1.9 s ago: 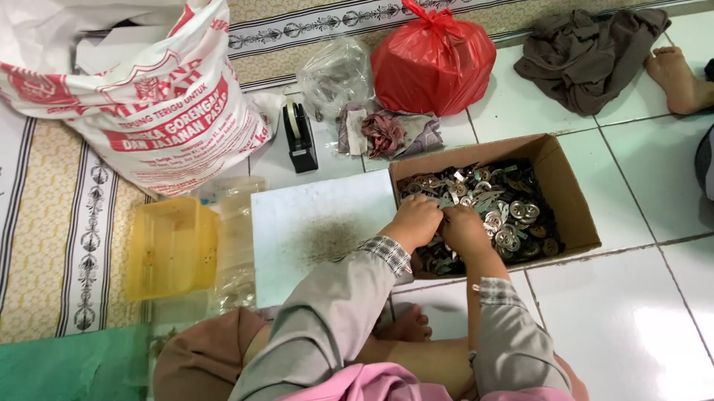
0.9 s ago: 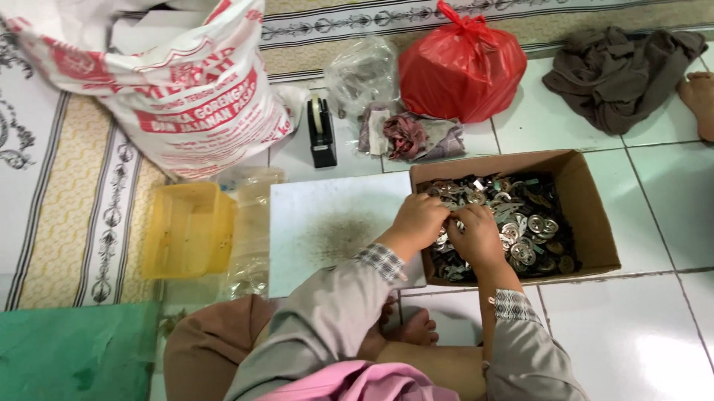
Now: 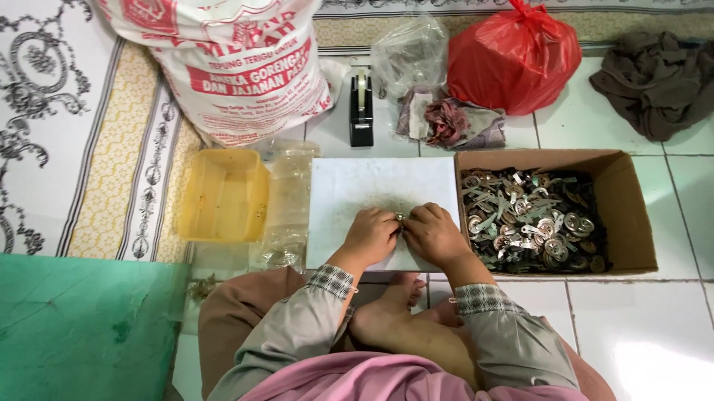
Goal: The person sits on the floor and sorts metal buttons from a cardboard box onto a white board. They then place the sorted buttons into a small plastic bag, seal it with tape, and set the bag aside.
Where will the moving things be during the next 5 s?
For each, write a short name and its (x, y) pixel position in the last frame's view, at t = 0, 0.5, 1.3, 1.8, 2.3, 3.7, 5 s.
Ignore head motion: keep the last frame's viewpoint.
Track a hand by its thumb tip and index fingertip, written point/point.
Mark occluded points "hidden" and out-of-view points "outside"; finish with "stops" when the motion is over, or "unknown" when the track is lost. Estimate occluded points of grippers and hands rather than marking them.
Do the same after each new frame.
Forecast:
round silver metal button: hidden hidden (545, 228) (486, 215) (404, 237) stops
left hand: (394, 234)/(395, 230) (493, 218)/(496, 213) (537, 225)/(534, 226) (481, 216)/(485, 210) (399, 237)/(400, 229) (478, 223)/(478, 231) (394, 217)/(395, 204)
right hand: (405, 231)/(405, 224) (503, 218)/(503, 209) (542, 236)/(548, 232) (497, 221)/(492, 211) (411, 235)/(409, 228) (484, 228)/(484, 221) (406, 212)/(403, 207)

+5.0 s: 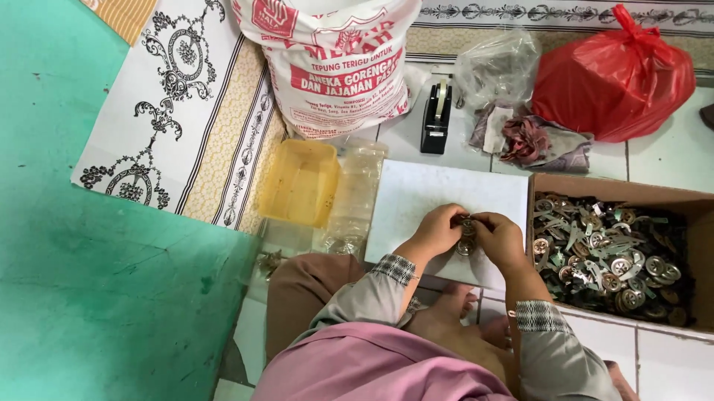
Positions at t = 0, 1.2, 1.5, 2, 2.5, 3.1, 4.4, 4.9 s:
round silver metal button: hidden hidden hidden hidden (543, 213) (449, 225) stops
left hand: (463, 226)/(466, 213) (468, 218)/(473, 210) (546, 218)/(549, 213) (537, 216)/(537, 219) (533, 215)/(545, 206) (444, 228)/(446, 221) (594, 271)/(589, 270) (596, 274)/(599, 271)
right hand: (476, 223)/(474, 217) (489, 226)/(492, 219) (552, 223)/(554, 217) (544, 224)/(549, 215) (544, 223)/(547, 214) (455, 229)/(457, 222) (601, 269)/(613, 261) (615, 276)/(618, 275)

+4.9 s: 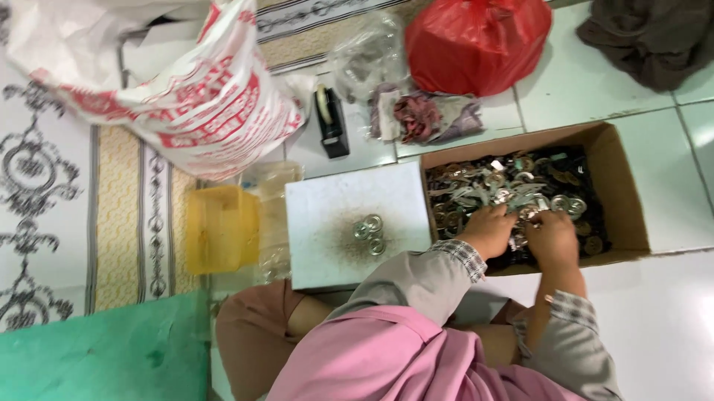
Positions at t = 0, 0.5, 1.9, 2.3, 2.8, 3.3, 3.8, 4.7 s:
round silver metal button: hidden (425, 231) (385, 238) stops
round silver metal button: hidden hidden hidden (560, 201) (550, 209) (531, 222) (527, 233) (527, 227)
left hand: (507, 229)/(511, 224) (413, 237)/(418, 230) (522, 225)/(526, 214) (549, 201)/(552, 190) (541, 211)/(546, 203) (520, 229)/(526, 220) (521, 242)/(523, 227) (527, 244)/(520, 218)
right hand: (529, 223)/(533, 220) (434, 233)/(436, 222) (555, 226)/(561, 212) (560, 209)/(574, 200) (559, 214)/(558, 205) (536, 238)/(538, 224) (532, 236)/(529, 232) (526, 231)/(528, 226)

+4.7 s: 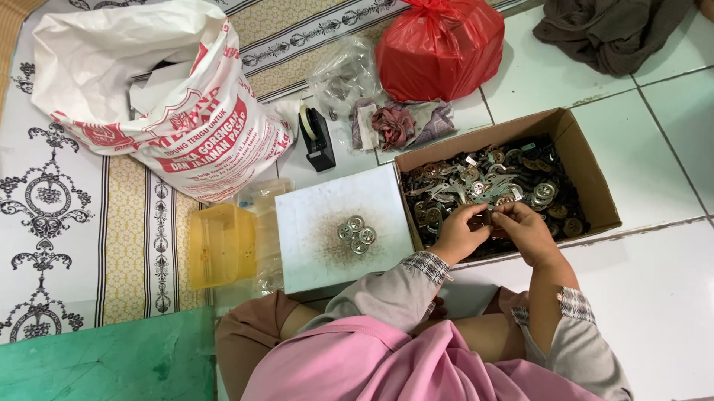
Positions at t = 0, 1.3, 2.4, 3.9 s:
round silver metal button: (491, 211) (338, 249) (346, 251) (346, 251)
round silver metal button: hidden hidden (476, 233) (377, 231)
left hand: (490, 226)/(483, 203) (333, 255)/(332, 250) (464, 242)/(466, 234) (348, 244)/(348, 237)
right hand: (491, 215)/(493, 210) (345, 249)/(342, 244) (483, 235)/(482, 227) (387, 234)/(386, 222)

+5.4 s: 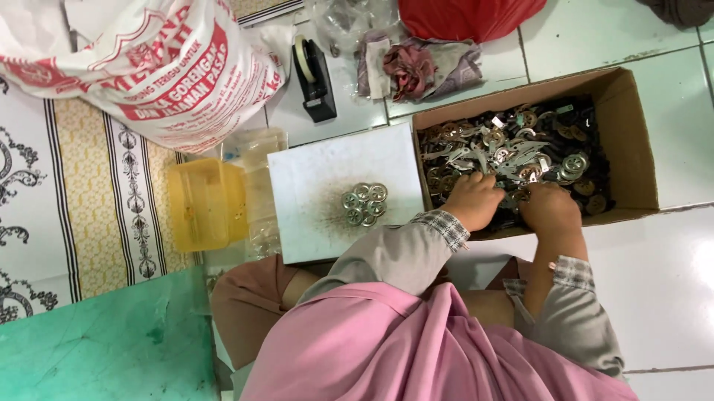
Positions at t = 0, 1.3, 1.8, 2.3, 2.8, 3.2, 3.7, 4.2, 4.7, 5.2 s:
round silver metal button: (521, 194) (375, 222) (372, 220) (378, 222) stops
round copper-tinted metal button: hidden hidden hidden hidden hidden (490, 197) (398, 214) (389, 207) (389, 210) (391, 212)
left hand: (490, 201)/(501, 199) (362, 252)/(365, 238) (358, 248)/(364, 232) (427, 233)/(431, 219) (468, 212)/(465, 214) (466, 212)/(470, 215) (391, 255)/(392, 226) (378, 243)/(380, 219) (397, 261)/(394, 251) (452, 252)/(455, 240)
right hand: (519, 206)/(530, 194) (388, 222)/(386, 214) (379, 220)/(382, 210) (449, 207)/(447, 195) (487, 200)/(484, 195) (494, 203)/(492, 192) (409, 214)/(408, 203) (397, 206)/(397, 196) (403, 213)/(402, 202) (468, 219)/(469, 206)

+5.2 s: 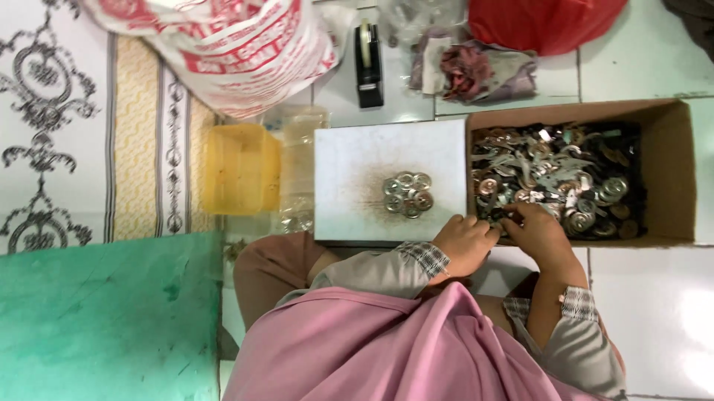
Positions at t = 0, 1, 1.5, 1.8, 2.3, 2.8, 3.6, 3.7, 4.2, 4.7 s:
round silver metal button: hidden hidden hidden (568, 207) (412, 207) (388, 190) (381, 203) stops
small clear plastic bag: hidden hidden hidden hidden hidden hidden hidden hidden (301, 197) (283, 204)
left hand: (488, 248)/(493, 237) (565, 229)/(573, 224) (562, 230)/(574, 221) (538, 228)/(564, 206) (405, 239)/(413, 211) (385, 214)/(387, 197) (322, 267)/(314, 245) (295, 269)/(288, 257) (295, 233)/(294, 229) (290, 230)/(290, 225)
right hand: (506, 220)/(507, 209) (578, 224)/(600, 228) (605, 226)/(604, 228) (572, 216)/(567, 212) (429, 211)/(428, 204) (410, 189)/(411, 183) (339, 241)/(333, 238) (324, 237)/(317, 235) (309, 195)/(315, 191) (298, 211)/(297, 206)

